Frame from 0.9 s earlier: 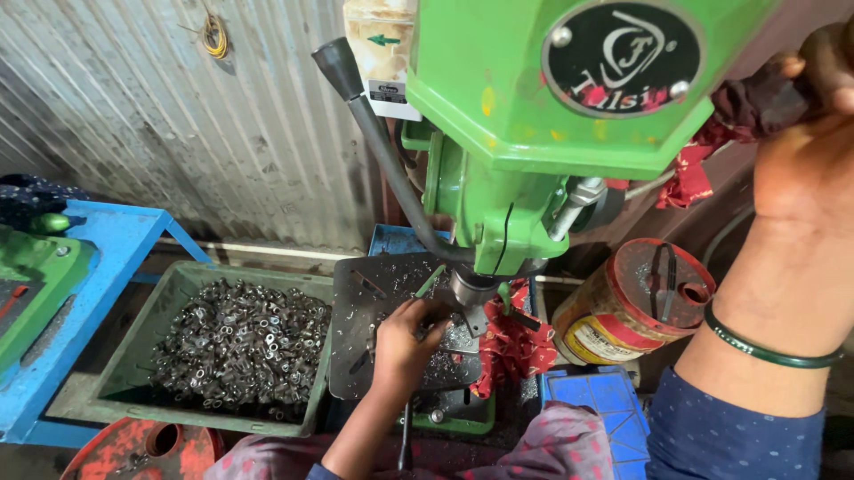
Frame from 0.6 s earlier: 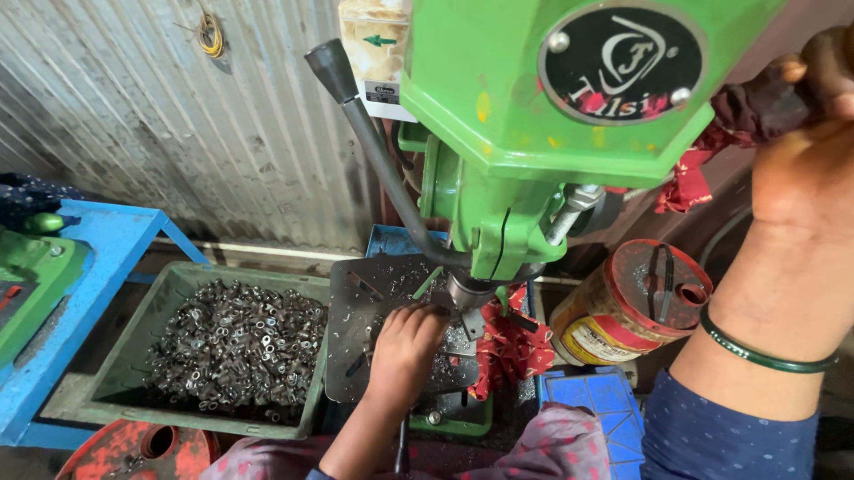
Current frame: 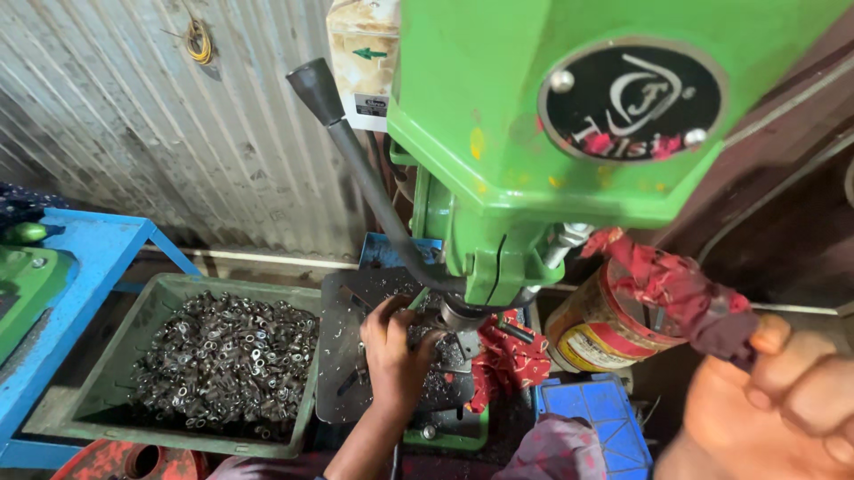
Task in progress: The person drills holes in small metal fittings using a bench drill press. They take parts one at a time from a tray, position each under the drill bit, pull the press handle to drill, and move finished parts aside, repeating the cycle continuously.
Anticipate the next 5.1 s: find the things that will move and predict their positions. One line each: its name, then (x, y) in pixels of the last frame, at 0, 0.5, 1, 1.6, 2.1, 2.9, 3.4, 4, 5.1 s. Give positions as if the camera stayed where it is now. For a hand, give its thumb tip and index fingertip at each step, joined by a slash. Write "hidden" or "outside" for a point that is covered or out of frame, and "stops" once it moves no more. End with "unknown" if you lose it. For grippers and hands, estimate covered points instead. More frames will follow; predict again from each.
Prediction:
drill press feed handle wrapped in red cloth: (678, 291) (680, 287) (718, 89) (714, 91) (693, 255) (715, 197) (721, 160) (733, 171) (719, 230)
small dark metal fitting: (424, 324) (391, 332) (430, 318) (434, 329) (434, 325) (434, 317) (350, 330) hidden hidden
left hand: (438, 335)/(411, 312) (405, 327)/(374, 293) (425, 308)/(431, 326) (436, 344)/(430, 325) (421, 360)/(421, 311) (414, 332)/(422, 313) (356, 344)/(351, 309) (403, 334)/(395, 311) (430, 352)/(426, 318)
right hand: outside/(836, 422) outside/(824, 409) outside/(846, 47) outside/(843, 46) outside outside outside outside outside

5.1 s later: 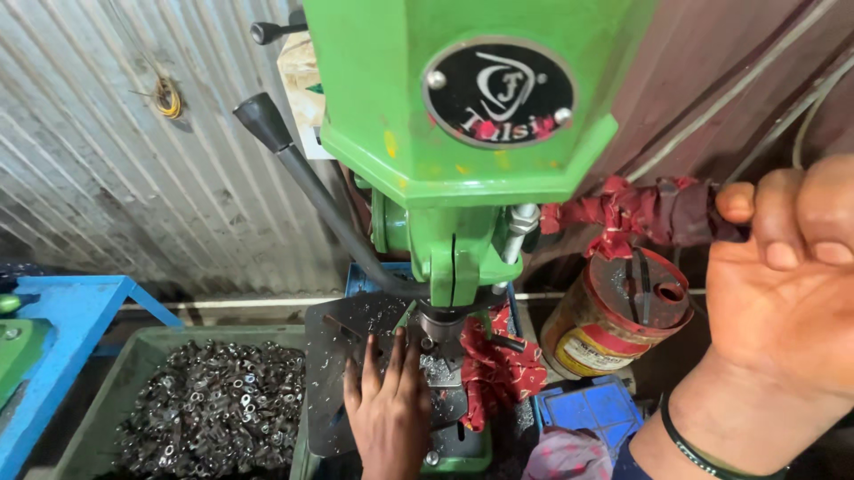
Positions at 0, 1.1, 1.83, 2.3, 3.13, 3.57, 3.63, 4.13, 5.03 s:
drill press feed handle wrapped in red cloth: (660, 213) (635, 276) (640, 101) (650, 176) (648, 232) hidden hidden hidden (630, 277)
small dark metal fitting: hidden (421, 339) (418, 346) (415, 340) (409, 329) (315, 363) hidden hidden hidden
small dark metal fitting: hidden hidden hidden hidden hidden hidden hidden (363, 379) (418, 345)
left hand: (419, 372)/(410, 337) (412, 351)/(409, 334) (412, 360)/(407, 345) (413, 370)/(407, 324) (411, 341)/(411, 322) (339, 378)/(331, 350) (352, 389)/(352, 361) (379, 377)/(365, 359) (418, 354)/(410, 335)
right hand: outside/(825, 286) (847, 379)/(781, 381) outside/(775, 56) (829, 170)/(772, 207) (818, 283)/(776, 297) unknown

